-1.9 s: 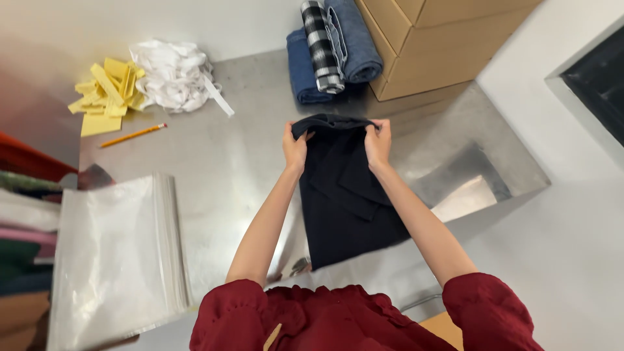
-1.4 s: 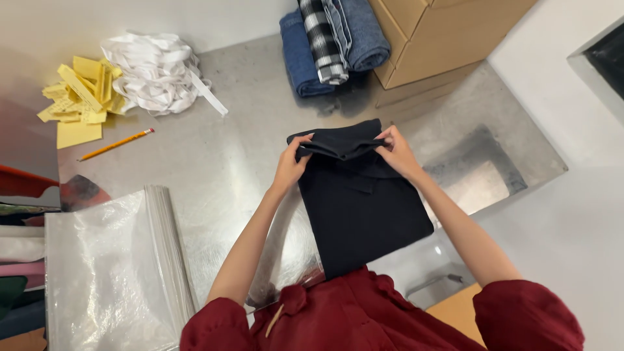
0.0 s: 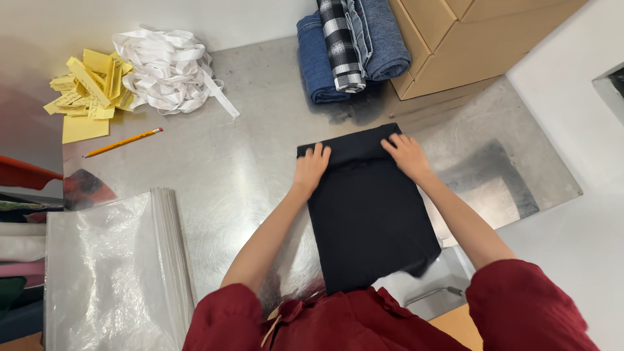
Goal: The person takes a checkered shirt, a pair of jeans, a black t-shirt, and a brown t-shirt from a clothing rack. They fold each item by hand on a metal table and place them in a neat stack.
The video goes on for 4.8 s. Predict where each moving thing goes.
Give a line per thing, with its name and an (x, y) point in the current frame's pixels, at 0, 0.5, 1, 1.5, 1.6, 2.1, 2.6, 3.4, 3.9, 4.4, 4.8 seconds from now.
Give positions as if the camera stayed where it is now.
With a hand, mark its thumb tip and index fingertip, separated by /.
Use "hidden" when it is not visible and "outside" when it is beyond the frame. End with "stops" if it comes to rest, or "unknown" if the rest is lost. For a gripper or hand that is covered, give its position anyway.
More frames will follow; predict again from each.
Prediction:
black t-shirt: (369, 210) (371, 204) (375, 201) (376, 202) (378, 203) (379, 197) (375, 206) (380, 202) (372, 196) (353, 177) (349, 175)
left hand: (321, 156)/(323, 153) (326, 159)/(322, 133) (323, 143)/(323, 127) (331, 156)/(321, 154) (331, 154)/(322, 144) (326, 151)/(327, 128) (328, 172)/(326, 160) (335, 192)/(322, 153) (353, 168)/(340, 144) (337, 146)/(338, 143) (339, 167)/(336, 138)
right hand: (394, 149)/(383, 143) (387, 137)/(378, 111) (383, 138)/(377, 117) (394, 141)/(389, 120) (390, 143)/(380, 113) (386, 149)/(376, 124) (388, 170)/(376, 133) (380, 165)/(362, 142) (375, 180)/(367, 145) (379, 165)/(372, 129) (368, 172)/(370, 144)

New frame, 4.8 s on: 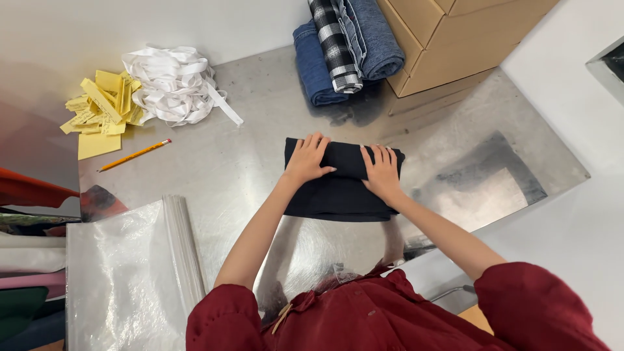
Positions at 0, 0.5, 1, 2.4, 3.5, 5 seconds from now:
black t-shirt: (343, 178) (343, 182) (339, 187) (327, 170) (296, 128) (284, 81)
left hand: (333, 170)/(328, 143) (319, 162)/(315, 163) (313, 197)/(312, 165) (316, 190)/(313, 148) (305, 144)/(281, 142) (295, 168)/(296, 162)
right hand: (362, 174)/(361, 147) (358, 184)/(348, 150) (357, 190)/(347, 162) (347, 193)/(336, 157) (309, 164)/(324, 134) (341, 167)/(336, 154)

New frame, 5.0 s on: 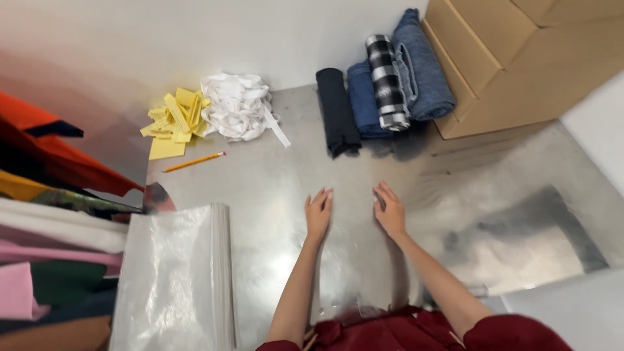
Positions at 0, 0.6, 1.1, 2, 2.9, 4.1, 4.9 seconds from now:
left hand: (331, 194)/(334, 188) (305, 296)/(302, 279) outside outside outside outside outside
right hand: (377, 200)/(373, 187) (462, 293)/(455, 278) outside outside outside outside outside

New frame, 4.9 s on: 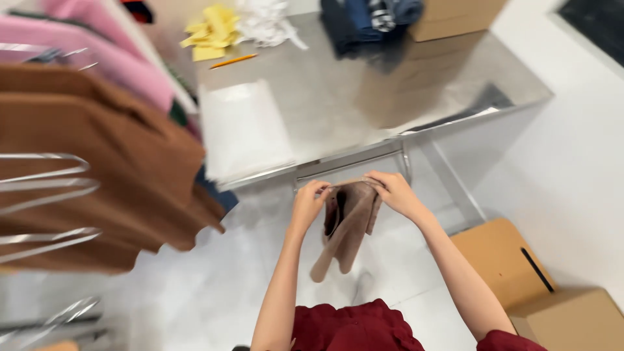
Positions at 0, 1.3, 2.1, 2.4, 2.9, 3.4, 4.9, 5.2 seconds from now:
light brown t-shirt: (347, 222) (489, 173) (467, 153) (451, 165) (471, 175) (479, 171) (469, 164) (475, 149)
left hand: (330, 190)/(332, 188) (447, 155)/(447, 146) (400, 118)/(395, 112) (388, 129)/(387, 131) (496, 133)/(489, 143) (500, 135)/(492, 153) (438, 117)/(442, 117) (473, 113)/(475, 112)
right hand: (369, 184)/(361, 181) (517, 137)/(513, 144) (540, 140)/(542, 153) (521, 152)/(512, 154) (480, 145)/(466, 148) (474, 158)/(467, 143) (497, 147)/(498, 147) (522, 147)/(521, 150)

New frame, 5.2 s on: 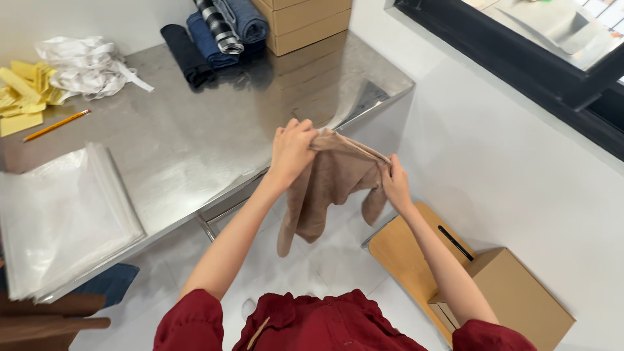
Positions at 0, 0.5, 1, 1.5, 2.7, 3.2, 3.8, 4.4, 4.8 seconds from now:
light brown t-shirt: (330, 180) (351, 187) (318, 178) (247, 150) (241, 142) (242, 138) (243, 141) (240, 138) (246, 143)
left hand: (313, 146)/(315, 144) (325, 162)/(330, 156) (274, 154)/(282, 149) (201, 130)/(208, 123) (198, 123)/(194, 123) (196, 123)/(189, 101) (196, 128)/(192, 113) (205, 111)/(191, 111) (214, 122)/(204, 113)
right hand: (380, 162)/(381, 164) (412, 179)/(411, 174) (363, 151)/(361, 135) (273, 113)/(269, 118) (234, 94)/(234, 87) (245, 93)/(229, 83) (247, 97)/(237, 84) (240, 90)/(241, 90) (252, 107)/(242, 94)

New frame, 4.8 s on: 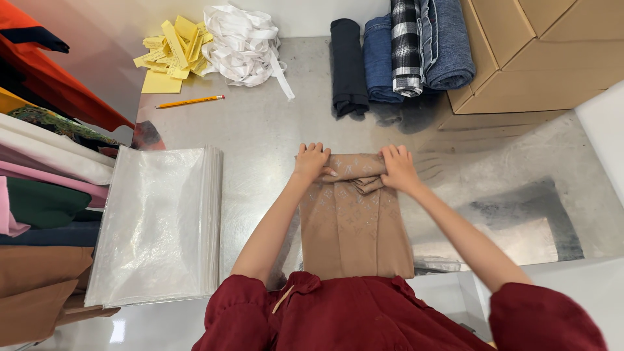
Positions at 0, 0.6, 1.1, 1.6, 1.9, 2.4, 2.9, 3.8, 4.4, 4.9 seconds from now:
light brown t-shirt: (355, 215) (347, 216) (344, 222) (342, 218) (342, 217) (341, 216) (344, 214) (343, 208) (343, 211) (344, 213)
left hand: (333, 174)/(327, 155) (315, 166)/(318, 150) (316, 190)/(310, 177) (315, 175)/(310, 163) (327, 181)/(316, 155) (314, 167)/(317, 151) (315, 161)/(311, 156) (319, 184)/(310, 163) (324, 170)/(311, 161) (333, 191)/(324, 165)
right hand: (383, 176)/(381, 157) (372, 171)/(365, 148) (364, 172)/(357, 157) (369, 161)/(361, 151) (370, 173)/(362, 151) (356, 173)/(350, 148) (367, 179)/(351, 147) (368, 167)/(357, 142) (357, 177)/(343, 153) (355, 188)/(345, 159)

